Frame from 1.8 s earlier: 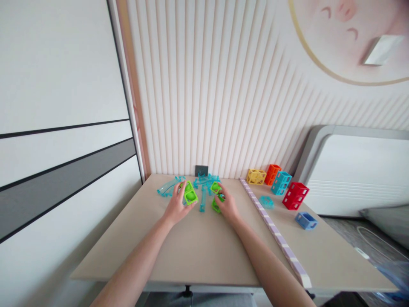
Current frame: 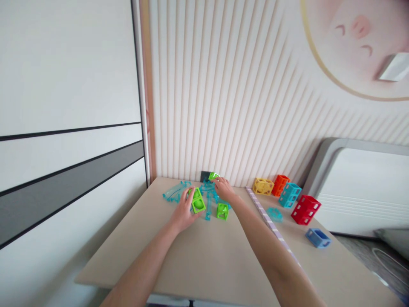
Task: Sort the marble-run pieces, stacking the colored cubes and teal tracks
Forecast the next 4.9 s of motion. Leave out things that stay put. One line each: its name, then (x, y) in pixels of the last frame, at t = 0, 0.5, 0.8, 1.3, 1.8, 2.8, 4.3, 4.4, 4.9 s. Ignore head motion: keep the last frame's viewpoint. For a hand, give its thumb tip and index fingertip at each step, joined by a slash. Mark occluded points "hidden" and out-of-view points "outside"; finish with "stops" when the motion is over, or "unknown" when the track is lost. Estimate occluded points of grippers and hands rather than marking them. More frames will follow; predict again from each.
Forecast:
green cube: (196, 195) (201, 199) (205, 202) (176, 185) (168, 195) (166, 197) (166, 195) (166, 194) (163, 197)
green cube: (199, 205) (202, 208) (209, 210) (205, 212) (197, 216) stops
small translucent teal track: (275, 214) (275, 214) (275, 214) (275, 214) (275, 214) (231, 188) hidden hidden hidden
red cube: (301, 217) (301, 217) (301, 217) (301, 217) (301, 217) (301, 217) (301, 217) (301, 217) (220, 191)
red cube: (305, 210) (305, 210) (305, 210) (305, 210) (305, 210) (305, 210) (305, 210) (305, 210) (232, 191)
red cube: (310, 203) (310, 203) (310, 203) (310, 203) (310, 203) (310, 203) (306, 200) (307, 201) (243, 191)
left hand: (202, 208)/(195, 187) (204, 213)/(199, 189) (206, 220)/(207, 198) (179, 190)/(179, 186) (170, 195)/(169, 188) (169, 196)/(165, 193) (172, 195)/(169, 192) (174, 194)/(172, 191) (197, 202)/(194, 187)
right hand: (216, 185)/(210, 182) (205, 212)/(205, 199) (209, 215)/(210, 198) (207, 217)/(203, 206) (215, 209)/(211, 201) (233, 193)/(234, 182) (301, 198)/(311, 194) (301, 201)/(314, 196) (234, 192)/(245, 181)

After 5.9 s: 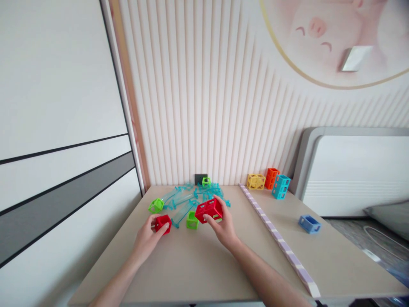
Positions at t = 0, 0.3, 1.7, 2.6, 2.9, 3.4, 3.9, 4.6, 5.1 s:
red cube: (204, 212) (199, 220) (170, 186) stops
red cube: (215, 209) (210, 215) (214, 235) stops
blue cube: (310, 224) (310, 224) (310, 224) (229, 190) stops
yellow cube: (252, 184) (252, 184) (252, 184) (252, 184) (251, 185) (250, 186) (206, 205) (202, 220) (204, 221)
yellow cube: (252, 177) (252, 177) (252, 177) (252, 177) (252, 178) (251, 178) (205, 193) (203, 204) (204, 205)
yellow cube: (261, 178) (261, 178) (261, 178) (261, 178) (261, 178) (241, 183) (217, 189) (215, 205) (217, 206)
yellow cube: (259, 185) (259, 185) (259, 185) (259, 185) (259, 185) (242, 192) (219, 202) (216, 221) (218, 222)
left hand: (168, 222)/(162, 217) (177, 226)/(172, 206) (172, 188)/(168, 185) (223, 226)/(224, 217) (221, 227)/(220, 226) (217, 224)/(219, 224) (207, 214)/(197, 193) (206, 231)/(197, 195) (206, 235)/(202, 202)
right hand: (206, 214)/(214, 196) (200, 224)/(207, 202) (273, 212)/(271, 203) (228, 194)/(228, 188) (238, 179)/(241, 176) (251, 180)/(255, 177) (222, 206)/(224, 200) (220, 236)/(222, 195) (219, 236)/(220, 199)

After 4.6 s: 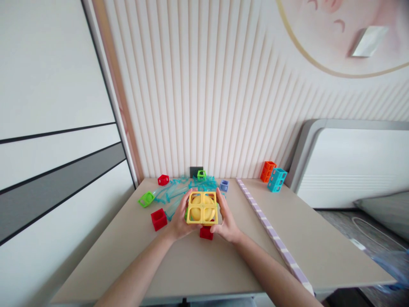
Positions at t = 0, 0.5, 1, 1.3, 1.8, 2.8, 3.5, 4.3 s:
yellow cube: (195, 215) (197, 216) (196, 216) (194, 215) (194, 215) (185, 207) (186, 197) (182, 202)
yellow cube: (210, 215) (212, 216) (214, 214) (214, 212) (216, 209) (221, 209) hidden hidden
left hand: (199, 227)/(190, 189) (199, 230)/(195, 197) (194, 227)/(192, 193) (193, 224)/(195, 192) (189, 220)/(197, 194) (181, 196)/(194, 198) (183, 190)/(190, 190) (183, 193)/(187, 194)
right hand: (214, 232)/(217, 189) (213, 232)/(215, 193) (216, 226)/(216, 190) (217, 224)/(215, 190) (221, 217)/(215, 190) (229, 201)/(207, 200) (208, 188)/(202, 196) (205, 192)/(200, 194)

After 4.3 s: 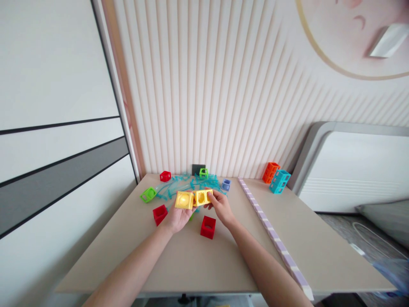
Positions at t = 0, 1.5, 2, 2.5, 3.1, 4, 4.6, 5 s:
yellow cube: (185, 200) (183, 192) (186, 195) stops
yellow cube: (203, 197) (195, 187) stops
yellow cube: hidden hidden hidden (218, 288) (189, 176) (188, 179) stops
teal cube: (277, 188) (277, 188) (277, 188) (277, 188) (277, 188) (277, 188) (251, 167) (201, 191)
teal cube: (280, 182) (280, 182) (280, 182) (280, 182) (280, 182) (280, 182) (262, 166) (213, 190)
teal cube: (283, 175) (283, 175) (283, 175) (283, 175) (283, 175) (281, 175) (273, 166) (226, 188)
left hand: (185, 191)/(189, 192) (191, 186)/(186, 192) (188, 182)/(184, 190) (186, 185)/(186, 186) (181, 186)/(183, 183) (178, 183)/(181, 185) (191, 187)/(193, 177) (200, 199)/(193, 182)
right hand: (208, 191)/(203, 192) (199, 190)/(196, 188) unknown

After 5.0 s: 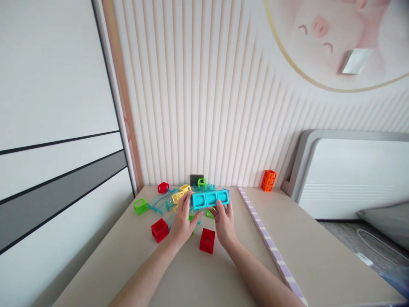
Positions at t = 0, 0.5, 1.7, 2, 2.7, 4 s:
teal cube: (199, 201) (202, 216) (210, 191) stops
teal cube: (211, 200) (218, 212) (191, 206) (191, 205) (193, 217) (194, 219)
teal cube: (223, 197) (224, 201) (206, 211) (208, 208) (205, 212) (208, 219)
left hand: (199, 210)/(191, 192) (199, 222)/(201, 203) (194, 212)/(189, 198) (193, 210)/(188, 194) (195, 219)/(196, 210) (202, 230)/(197, 212)
right hand: (219, 201)/(220, 200) (224, 205)/(223, 200) (207, 221)/(211, 199) (210, 215)/(215, 196) (211, 217)/(205, 206) (207, 224)/(205, 207)

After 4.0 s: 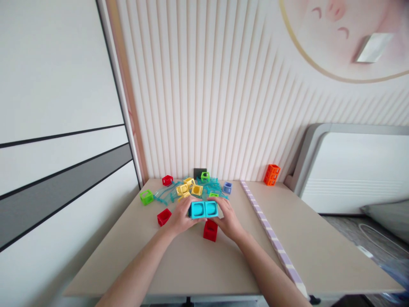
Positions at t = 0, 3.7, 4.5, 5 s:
teal cube: (198, 210) (164, 194) stops
orange cube: (269, 181) (211, 183) (196, 203) (150, 205)
orange cube: (272, 175) (223, 181) (210, 196) (214, 200)
orange cube: (274, 169) (234, 178) (220, 190) (223, 192)
left hand: (206, 220)/(201, 203) (194, 221)/(193, 217) (198, 206)/(196, 194) (154, 205)/(150, 200)
right hand: (210, 214)/(208, 199) (231, 185)/(236, 182) (217, 193)/(217, 192) (220, 196)/(220, 194)

